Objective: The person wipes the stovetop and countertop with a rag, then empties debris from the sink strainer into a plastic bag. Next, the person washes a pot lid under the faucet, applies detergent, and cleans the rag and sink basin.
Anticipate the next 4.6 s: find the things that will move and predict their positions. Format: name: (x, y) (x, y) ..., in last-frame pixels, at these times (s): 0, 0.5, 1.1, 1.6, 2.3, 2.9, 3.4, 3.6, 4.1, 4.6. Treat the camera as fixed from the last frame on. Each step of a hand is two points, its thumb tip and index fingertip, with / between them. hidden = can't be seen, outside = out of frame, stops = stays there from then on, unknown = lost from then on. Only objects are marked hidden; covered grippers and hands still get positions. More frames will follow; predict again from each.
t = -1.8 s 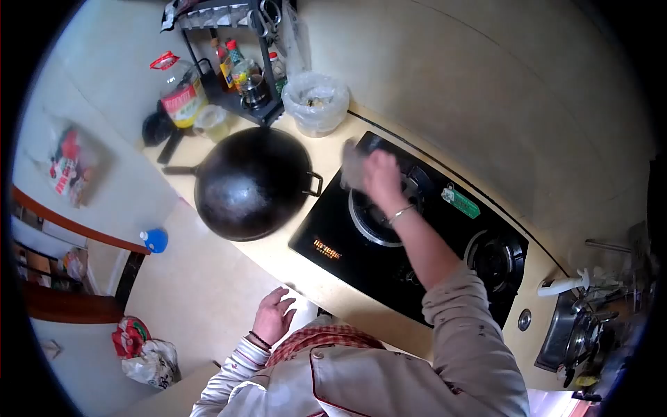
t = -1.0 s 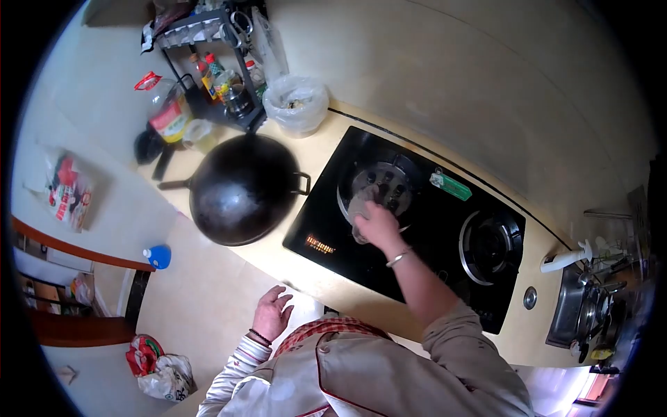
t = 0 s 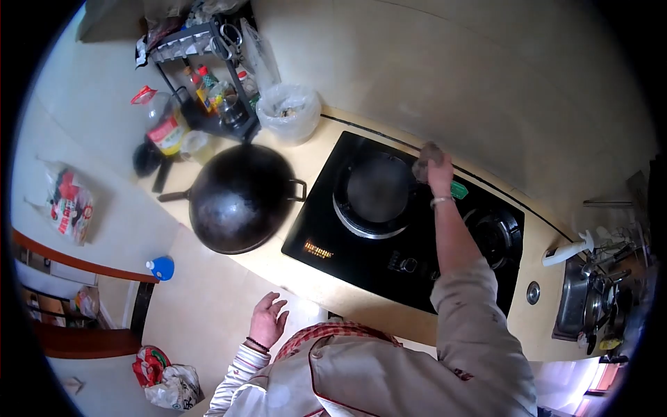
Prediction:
gray-brown rag: (427, 162) (417, 210) (395, 235) (384, 277) (490, 343) (556, 332) (554, 306) (553, 310) (524, 274) (549, 274)
round metal drain cover: (533, 293) (533, 293) (533, 293) (533, 293) (533, 293) (533, 293) (538, 295) (544, 305) (524, 335) (526, 334)
left hand: (286, 314)/(285, 304) (302, 301)/(300, 293) (297, 306)/(298, 295) (331, 302)/(337, 292) (473, 378)/(480, 373) (536, 322)/(545, 310) (537, 307)/(545, 286) (542, 317)/(552, 295) (524, 345)/(533, 319) (526, 344)/(534, 320)
right hand: (429, 162)/(436, 156) (425, 212)/(434, 205) (366, 249)/(371, 245) (376, 297)/(379, 289) (479, 360)/(482, 349) (551, 337)/(555, 329) (546, 321)/(549, 313) (543, 325)/(544, 318) (523, 282)/(523, 277) (542, 283)/(550, 273)

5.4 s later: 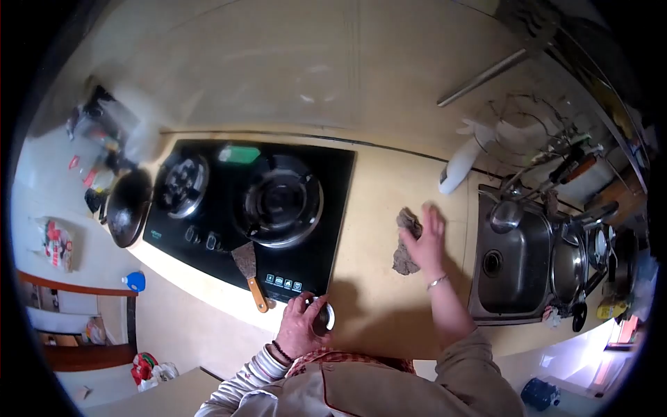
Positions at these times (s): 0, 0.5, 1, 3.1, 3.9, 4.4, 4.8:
gray-brown rag: (406, 242) (316, 127) (315, 139) (371, 270) (471, 269) (468, 271) (442, 331)
round metal drain cover: (323, 317) (312, 317) (301, 309) (326, 314) (359, 314) (399, 288) (419, 252)
left hand: (327, 331)/(326, 297) (318, 334)/(314, 297) (307, 328)/(303, 290) (325, 329)/(333, 296) (356, 329)/(368, 296) (402, 298)/(407, 271) (420, 264)/(423, 238)
right hand: (405, 229)/(427, 206) (324, 141)/(318, 130) (326, 151)/(324, 145) (353, 296)/(349, 276) (448, 281)/(452, 270) (474, 286)/(483, 270) (440, 352)/(445, 339)

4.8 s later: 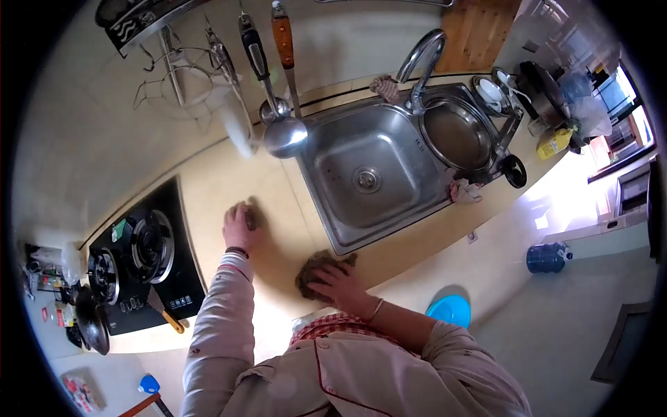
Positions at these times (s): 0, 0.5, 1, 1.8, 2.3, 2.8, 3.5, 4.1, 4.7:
gray-brown rag: (320, 273) (376, 203) (304, 232) stops
small bin lined with a plastic bag: (71, 263) (71, 263) (71, 263) (71, 263) (71, 263) (74, 260) (101, 324) (219, 325) (259, 284)
left hand: (257, 227)/(244, 205) (276, 307)/(263, 289) (218, 382)/(207, 375) (95, 352)/(92, 348) (71, 286)/(76, 287) (82, 268)/(78, 261) (95, 335)/(97, 323) (196, 337)/(196, 323) (228, 311)/(226, 296)
right hand: (325, 295)/(314, 281) (381, 212)/(380, 191) (251, 285)/(245, 275) (136, 360)/(134, 356) (136, 337)/(136, 333) (157, 371)/(159, 369) (226, 406)/(229, 401) (289, 371)/(292, 366) (389, 217)/(389, 216)

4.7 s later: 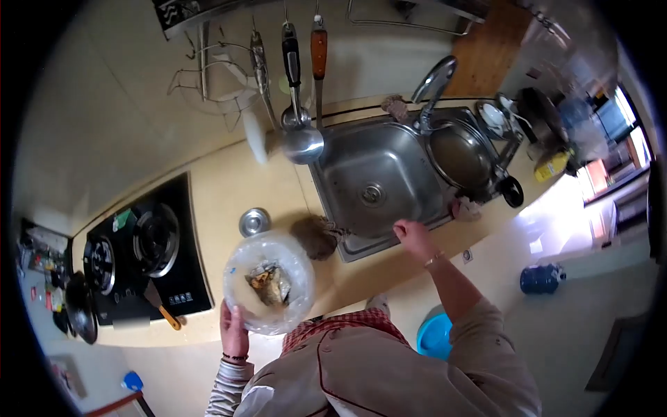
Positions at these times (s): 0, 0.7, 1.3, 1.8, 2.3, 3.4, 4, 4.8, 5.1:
small bin lined with a plastic bag: (269, 283) (270, 280) (270, 280) (267, 286) (268, 285) (275, 276) (275, 275) (279, 272) (280, 270)
metal sink strainer basket: (372, 195) (372, 195) (376, 190) (268, 244) (268, 275) (278, 284) (280, 290) (372, 192) (373, 192)
left hand: (236, 308)/(233, 293) (286, 347)/(284, 342) (295, 338)/(295, 334) (258, 319)/(254, 316) (259, 321)/(254, 317) (262, 312)/(257, 308) (262, 312)/(258, 309) (263, 311)/(258, 303) (263, 309)/(261, 301)
right hand: (396, 228)/(395, 227) (381, 198)/(382, 202) (387, 194)/(385, 194) (286, 227)/(285, 244) (276, 258)/(279, 270) (300, 285)/(297, 281) (301, 286)/(295, 281) (377, 194)/(378, 194) (392, 178)/(391, 172)

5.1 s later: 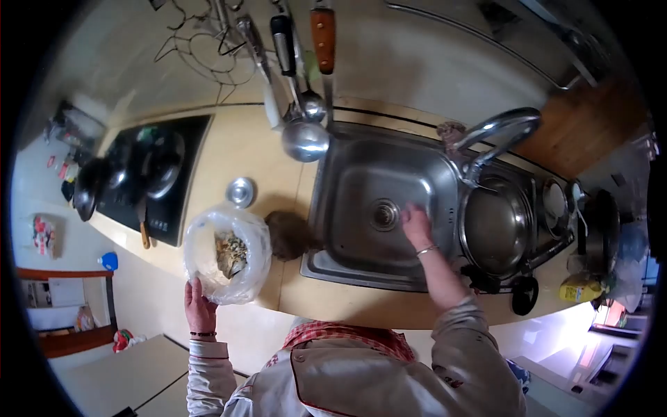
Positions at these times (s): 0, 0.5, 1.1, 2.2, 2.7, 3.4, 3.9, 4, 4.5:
small bin lined with a plastic bag: (227, 253) (227, 253) (227, 253) (225, 255) (223, 256) (222, 255) (221, 256) (220, 254) (211, 256)
right hand: (406, 213)/(409, 205) (451, 194)/(458, 182) (456, 142)/(450, 140) (422, 133)/(414, 133) (357, 175)/(359, 170) (416, 207)/(421, 211) (447, 210)/(446, 209) (437, 232)/(437, 230) (479, 268)/(489, 262)

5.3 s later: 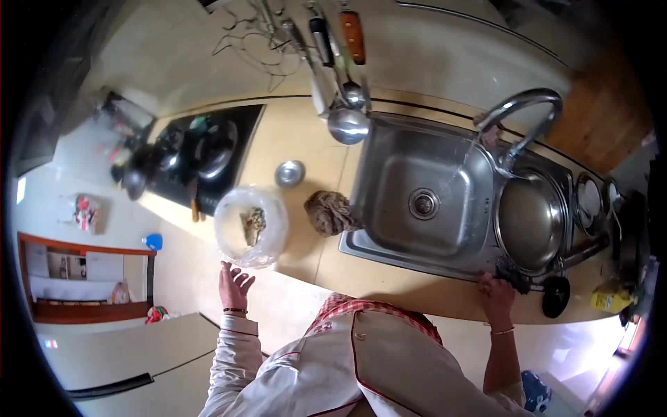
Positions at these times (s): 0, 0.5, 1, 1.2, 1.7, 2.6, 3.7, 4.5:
round metal drain cover: (290, 173) (290, 173) (329, 171) (418, 199) (422, 206) (430, 205) stops
small bin lined with a plastic bag: (251, 226) (249, 226) (236, 224) stops
left hand: (222, 264)/(232, 262) (231, 257)/(233, 252) (212, 250)/(216, 243) (217, 264)/(225, 261) (262, 279)/(263, 274) (448, 279)/(449, 274) (495, 220)/(488, 214) (490, 217)/(482, 216)
right hand: (485, 290)/(488, 281) (304, 208)/(300, 193) (325, 177)/(328, 161) (410, 199)/(415, 196) (421, 202)/(421, 198) (557, 262)/(564, 256) (546, 258)/(547, 266) (523, 272)/(530, 268)

